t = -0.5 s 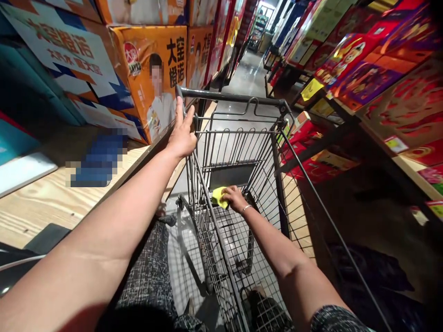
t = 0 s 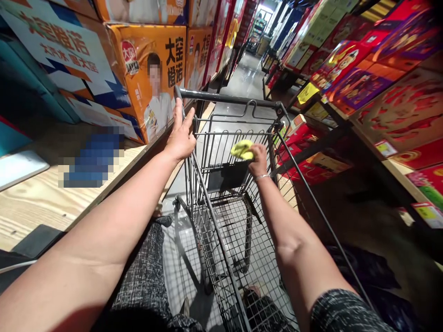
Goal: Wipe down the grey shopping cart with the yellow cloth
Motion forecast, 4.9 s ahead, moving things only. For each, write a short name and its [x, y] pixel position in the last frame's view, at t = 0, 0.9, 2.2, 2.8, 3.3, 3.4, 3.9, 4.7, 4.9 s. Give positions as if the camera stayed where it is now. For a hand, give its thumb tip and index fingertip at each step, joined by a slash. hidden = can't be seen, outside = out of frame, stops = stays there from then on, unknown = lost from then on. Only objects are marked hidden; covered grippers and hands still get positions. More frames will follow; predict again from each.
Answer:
yellow cloth: [242, 150] [265, 166] hidden [294, 163] [254, 221] [247, 225] [253, 229] [265, 236] [296, 200]
left hand: [200, 144]/[201, 115] [215, 154]/[219, 129] [237, 184]/[239, 172] [235, 184]/[235, 173] [236, 182]/[237, 174] [236, 182]/[238, 174] [234, 176]/[231, 172] [244, 212]/[244, 204] [244, 212]/[244, 205]
right hand: [251, 158]/[246, 151] [262, 175]/[260, 167] unknown

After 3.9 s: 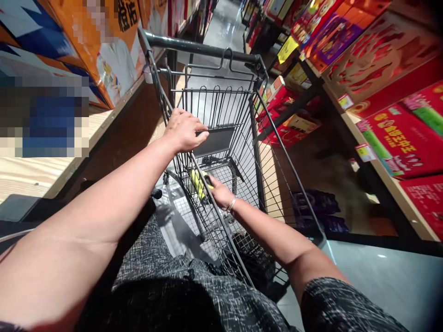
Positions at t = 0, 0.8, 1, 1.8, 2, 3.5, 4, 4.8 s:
grey wire shopping cart: [228, 171] [228, 169] [227, 169] [224, 169] [225, 170] [222, 169] [221, 165] [230, 169]
yellow cloth: [236, 187] [246, 190] [269, 155] hidden hidden [267, 165] [232, 216] [205, 207]
left hand: [211, 133]/[209, 132] [221, 162]/[222, 158] [221, 162]/[222, 158] [221, 157]/[220, 156] [219, 155]/[218, 155] [225, 174]/[222, 170] [225, 169]/[221, 168] [216, 142]/[210, 139]

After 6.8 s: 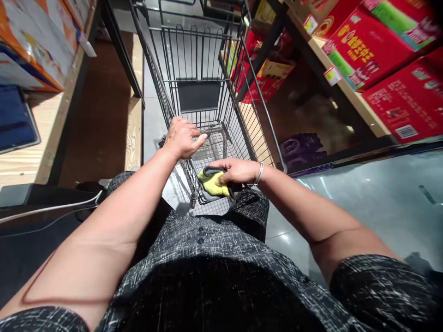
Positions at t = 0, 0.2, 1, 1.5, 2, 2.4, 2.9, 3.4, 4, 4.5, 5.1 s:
grey wire shopping cart: [209, 122] [213, 120] [237, 119] [237, 113] [224, 111] [221, 108] [224, 106] [231, 119] [237, 121] [248, 118] [246, 116]
yellow cloth: [215, 182] [217, 167] [235, 166] [265, 153] [279, 136] [284, 126] [249, 100] [145, 139] [147, 152] [193, 149] [186, 145]
left hand: [206, 136]/[203, 141] [211, 137]/[205, 144] [214, 111]/[207, 115] [234, 118]/[222, 115] [247, 135]/[236, 115] [143, 55]/[124, 32] [145, 99]/[146, 88] [140, 148]/[123, 109] [125, 145]/[126, 115] [143, 143]/[131, 105] [135, 135]/[129, 110]
right hand: [219, 185]/[205, 178] [219, 171]/[214, 155] [238, 181]/[230, 168] [268, 165]/[264, 157] [281, 145]/[280, 136] [287, 135]/[286, 129] [248, 111]/[251, 87] [153, 153]/[138, 137] [156, 159]/[141, 159] [195, 158]/[191, 148] [190, 150]/[177, 147]

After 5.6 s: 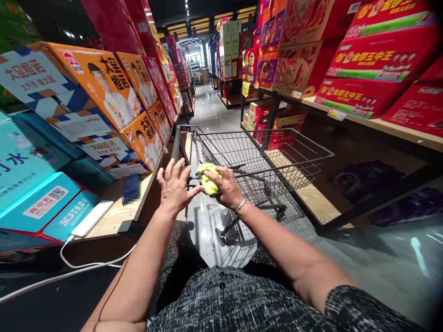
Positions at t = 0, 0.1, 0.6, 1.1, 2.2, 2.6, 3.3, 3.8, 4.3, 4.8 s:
grey wire shopping cart: [251, 166] [250, 167] [245, 166] [243, 164] [241, 164] [244, 163] [238, 163] [233, 165] [229, 168] [222, 168]
yellow cloth: [208, 178] [208, 177] [250, 166] [215, 170] [225, 175] [229, 176] [243, 182] [215, 169] [302, 169] [224, 179]
left hand: [201, 185]/[191, 169] [202, 182]/[197, 170] [192, 172]/[190, 168] [200, 180]/[202, 171] [197, 179]/[201, 172] [208, 181]/[209, 168] [223, 183]/[219, 167] [209, 178]/[207, 170] [209, 179]/[205, 174] [198, 178]/[191, 178]
right hand: [210, 187]/[205, 173] [209, 185]/[203, 172] [256, 173]/[247, 165] [225, 175]/[213, 166] unknown

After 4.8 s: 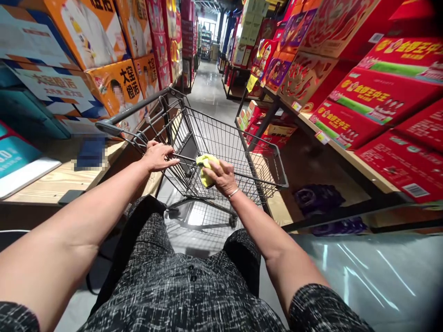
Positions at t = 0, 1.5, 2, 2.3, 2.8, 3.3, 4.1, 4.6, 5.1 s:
grey wire shopping cart: [208, 157] [208, 156] [211, 157] [210, 155] [207, 154] [206, 154] [206, 143] [199, 141] [194, 143]
yellow cloth: [206, 169] [265, 182] [256, 208] [280, 198] [236, 174] [272, 178] [235, 173] [246, 166] [191, 188]
left hand: [179, 161]/[171, 159] [224, 181]/[223, 171] [224, 182]/[223, 171] [224, 183]/[223, 170] [225, 183]/[224, 171] [229, 184]/[229, 171] [222, 177]/[229, 164] [207, 171]/[207, 167] [193, 161]/[191, 172]
right hand: [212, 177]/[203, 170] [265, 190]/[260, 183] [259, 211]/[255, 207] [278, 201]/[281, 193] [240, 181]/[238, 166] [272, 184]/[272, 179] [237, 179]/[237, 171] [249, 173]/[245, 164] [196, 197]/[188, 192]

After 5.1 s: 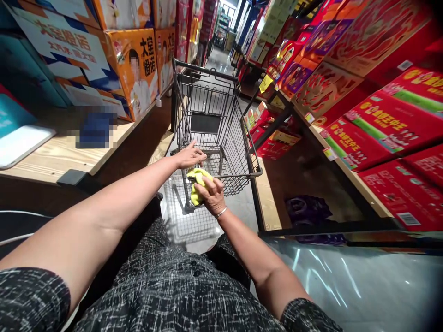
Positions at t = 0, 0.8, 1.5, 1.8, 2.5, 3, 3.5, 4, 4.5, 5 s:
grey wire shopping cart: [210, 138] [206, 136] [205, 136] [204, 136] [201, 135] [200, 135] [198, 134] [198, 135] [204, 139] [216, 143]
yellow cloth: [198, 184] [201, 180] [220, 174] [205, 201] [200, 173] [206, 205] [219, 176] [223, 154] [227, 161] [224, 177]
left hand: [206, 157]/[201, 167] [202, 158]/[200, 168] [200, 168]/[194, 176] [191, 164]/[185, 171] [201, 164]/[197, 171] [199, 168]/[194, 172] [212, 184]/[210, 173] [211, 184]/[212, 175] [206, 184]/[212, 179] [205, 171]/[204, 175]
right hand: [202, 194]/[194, 188] [202, 187]/[195, 185] [222, 180]/[216, 176] [207, 203]/[201, 205] [203, 182]/[198, 173] [210, 206]/[204, 206] [225, 183]/[220, 172] [231, 152]/[222, 150] [235, 161]/[228, 159] [221, 185]/[223, 173]

